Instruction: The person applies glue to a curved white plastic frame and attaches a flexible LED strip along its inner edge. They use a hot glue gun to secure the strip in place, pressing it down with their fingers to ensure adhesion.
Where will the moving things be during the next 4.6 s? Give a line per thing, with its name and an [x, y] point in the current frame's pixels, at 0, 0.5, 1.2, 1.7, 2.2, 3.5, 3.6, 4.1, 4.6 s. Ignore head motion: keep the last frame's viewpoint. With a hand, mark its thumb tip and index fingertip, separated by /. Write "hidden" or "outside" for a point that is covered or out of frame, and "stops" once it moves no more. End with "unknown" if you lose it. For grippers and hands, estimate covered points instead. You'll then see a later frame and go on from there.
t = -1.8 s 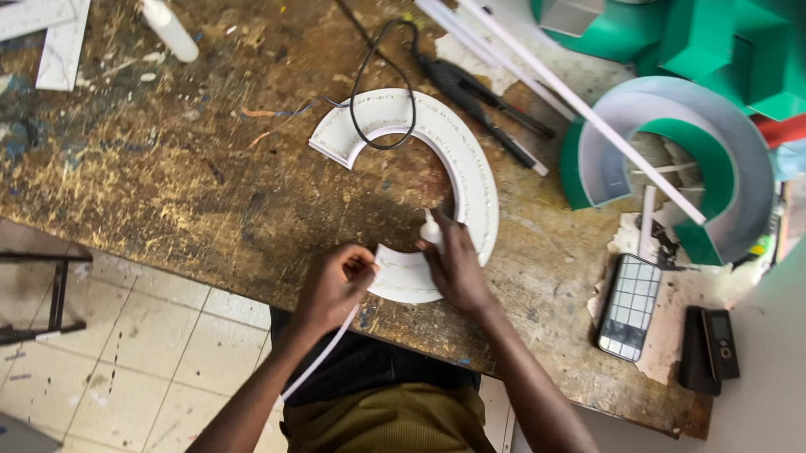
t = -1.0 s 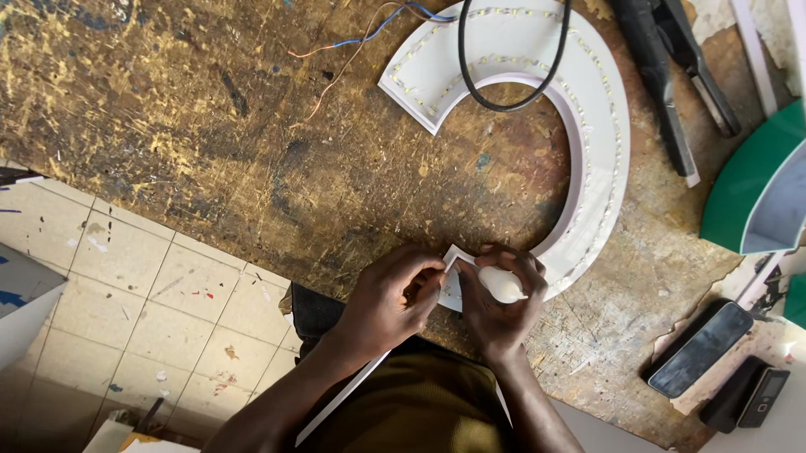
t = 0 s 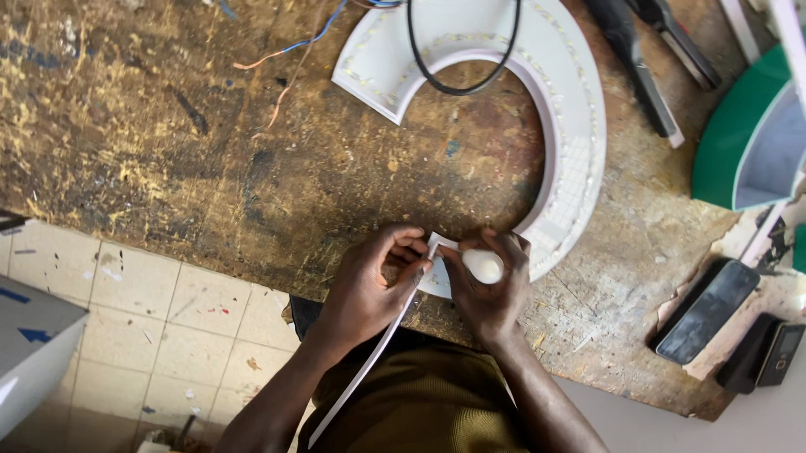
white C-shaped plastic frame with LEDs: [574, 107] [573, 91] [559, 79] [592, 114] [600, 134] [594, 132] [595, 134] [593, 138] [594, 141]
thin flexible white strip: [375, 355] [375, 351] [368, 341] [379, 359] [383, 370] stops
small glue bottle with nozzle: [482, 266] [485, 245] [487, 249] [523, 278] [516, 283] [506, 286] [506, 285] [498, 294] [488, 301]
left hand: [427, 264]/[423, 233] [425, 254]/[428, 222] [422, 248]/[429, 228] [430, 254]/[428, 235] [422, 272]/[430, 245] stops
right hand: [441, 249]/[477, 241] [441, 234]/[488, 216] [442, 234]/[495, 216] [504, 289]/[542, 262] [509, 297]/[527, 272] [496, 294]/[513, 275] [495, 294]/[512, 275] [489, 307]/[506, 285] [484, 314]/[497, 292]

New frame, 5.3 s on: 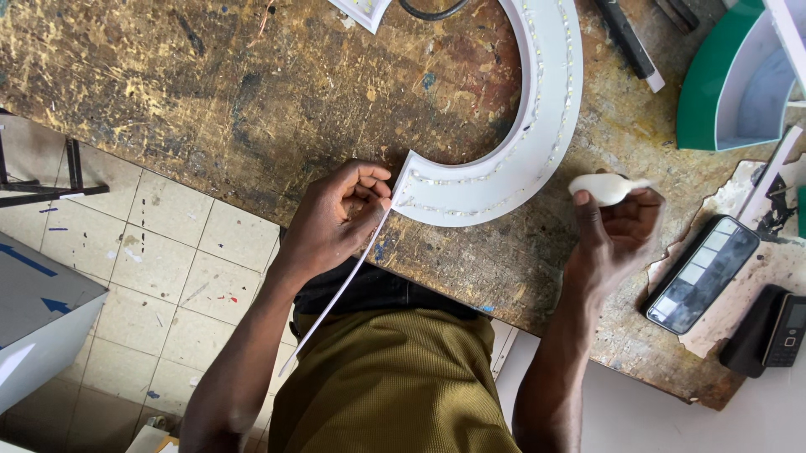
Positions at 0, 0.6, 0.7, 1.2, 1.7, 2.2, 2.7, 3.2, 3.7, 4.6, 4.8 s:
white C-shaped plastic frame with LEDs: [552, 53] [551, 53] [550, 53] [539, 44] [520, 27] [508, 4] [518, 8] [524, 11] [535, 16] [562, 80] [572, 80]
thin flexible white strip: [345, 284] [342, 284] [343, 285] [337, 288] [326, 274] [308, 265] [313, 263] [315, 266] [325, 264] [356, 277] [359, 277]
left hand: [388, 204]/[391, 180] [385, 209]/[388, 185] [382, 205]/[387, 183] [376, 202]/[383, 190] [374, 199]/[379, 185] [375, 193]/[378, 165] [384, 201]/[381, 157] [388, 192]/[376, 135] [391, 192]/[384, 149] [394, 195]/[390, 166] [401, 194]/[402, 171]
right hand: [583, 194]/[625, 197] [596, 213]/[641, 215] [566, 225]/[582, 221] [411, 204]/[408, 206] [539, 160]/[595, 131] [396, 180]/[396, 174] [397, 177]/[396, 172] [398, 177]/[395, 174] [398, 173]/[395, 173] [567, 190]/[618, 172] [585, 194]/[608, 185]

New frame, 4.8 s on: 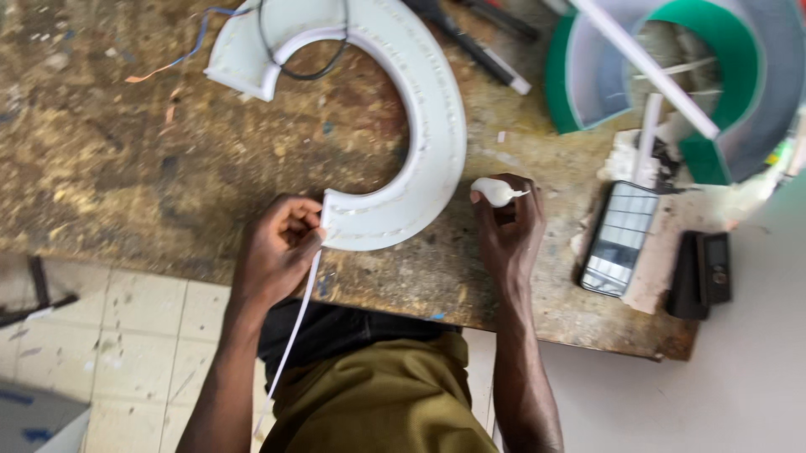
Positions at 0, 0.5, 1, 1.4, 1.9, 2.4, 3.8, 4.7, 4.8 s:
white C-shaped plastic frame with LEDs: [436, 101] [430, 113] [423, 102] [421, 104] [407, 67] [466, 85] [449, 85] [459, 86] [456, 91]
thin flexible white strip: [300, 317] [300, 318] [292, 343] [286, 348] [217, 266] [147, 184] [130, 195] [142, 191] [140, 191]
small glue bottle with nozzle: [494, 191] [585, 170] stops
black corded hair straightener: [466, 28] [466, 28] [466, 28] outside [588, 28] [561, 61] [390, 119] [381, 145] [360, 148]
left hand: [322, 231]/[317, 211] [316, 234]/[312, 214] [317, 233]/[315, 211] [336, 228]/[337, 197] [406, 165]/[400, 152] [382, 193]/[402, 172] [250, 164]/[261, 157] [256, 164]/[263, 158] [257, 162]/[264, 160]
right hand: [478, 190]/[493, 177] [569, 175]/[631, 154] [425, 70]/[445, 21] [414, 27]/outside [561, 73]/outside [528, 122]/[528, 39] [335, 158]/[345, 100] [303, 199]/[309, 141] [281, 187]/[286, 128]

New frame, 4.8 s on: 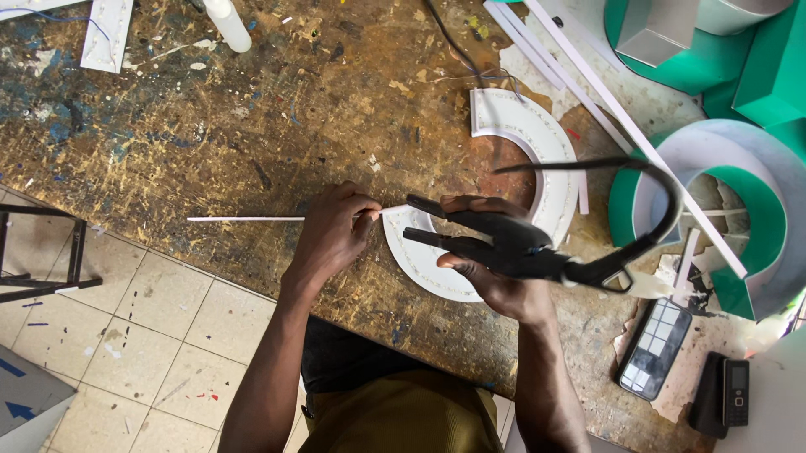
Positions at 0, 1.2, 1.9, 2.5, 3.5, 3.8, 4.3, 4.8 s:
white C-shaped plastic frame with LEDs: [557, 201] [510, 135] [508, 133] [512, 139] [525, 155] [537, 168] [552, 203] [558, 198]
thin flexible white strip: [280, 219] [273, 206] [274, 207] [274, 216] [278, 219] [279, 227] [372, 227] [378, 335]
black corded hair straightener: [504, 244] [436, 238] [426, 217] [425, 226] [436, 242] [452, 208] [398, 80] [378, 117]
left hand: [375, 216]/[379, 215] [369, 198]/[371, 186] [369, 200]/[373, 187] [380, 221]/[381, 190] [381, 227]/[394, 205] [385, 227]/[392, 172] [367, 241]/[375, 216] [394, 252]/[392, 228]
right hand: [435, 258]/[453, 217] [398, 259]/[414, 214] [381, 231]/[407, 205] [378, 232]/[398, 203] [384, 234]/[394, 201] [386, 212]/[397, 202] [395, 80]/[408, 67] [426, 238]/[424, 208]

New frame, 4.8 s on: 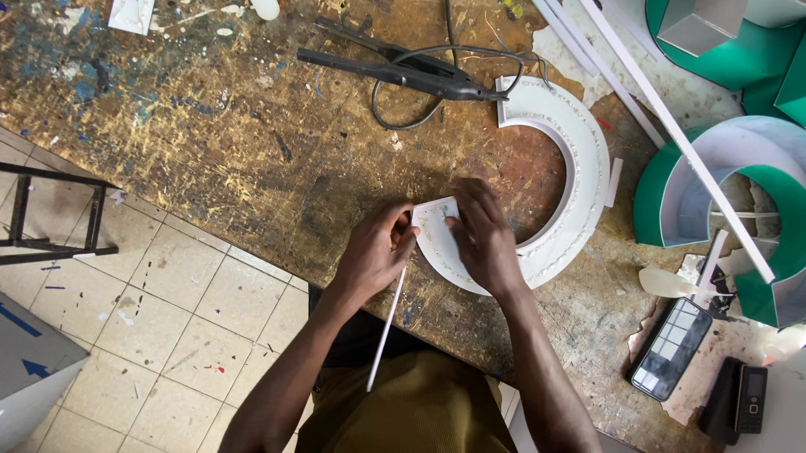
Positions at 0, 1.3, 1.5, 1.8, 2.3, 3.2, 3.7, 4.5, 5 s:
white C-shaped plastic frame with LEDs: [587, 186] [615, 194] [615, 196] [613, 195] [615, 199] [622, 212] stops
thin flexible white strip: [392, 312] [480, 265] [480, 264] [476, 262] [479, 264] [590, 364] [592, 339] [498, 285] [576, 348]
left hand: [413, 232]/[413, 207] [456, 241]/[466, 243] [450, 243]/[466, 245] [446, 243]/[461, 246] [449, 240]/[464, 245] [471, 276]/[489, 277] stops
right hand: [447, 219]/[448, 188] [484, 280]/[487, 268] [493, 276]/[489, 263] [495, 276]/[485, 264] [500, 280]/[486, 265] [513, 297]/[508, 293] [516, 296]/[505, 290] [520, 288]/[499, 279] [502, 289]/[496, 281]

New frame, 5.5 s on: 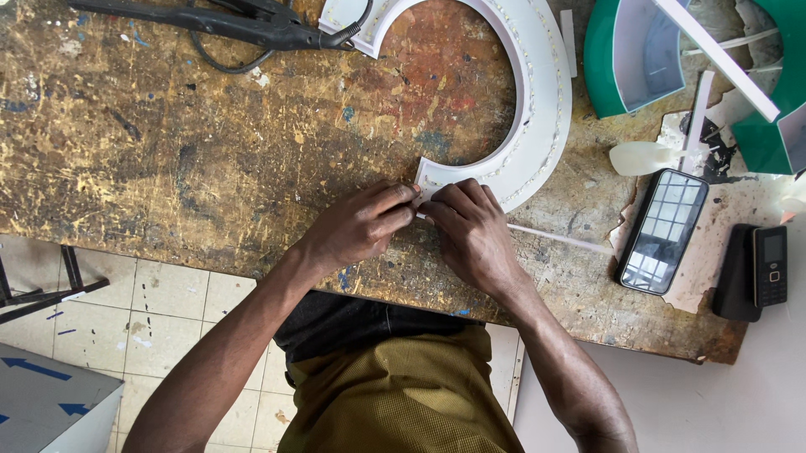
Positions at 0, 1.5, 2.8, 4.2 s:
thin flexible white strip: [529, 232] [538, 265] [502, 246] [442, 216]
small glue bottle with nozzle: [640, 157] [640, 157] [640, 157] [490, 182]
left hand: [399, 217]/[415, 217] [400, 214]/[411, 218] [402, 222]/[409, 215] [438, 222]/[415, 216]
right hand: [428, 214]/[421, 211] [456, 224]/[432, 220] [628, 167]/[660, 142] [472, 180]/[479, 163]

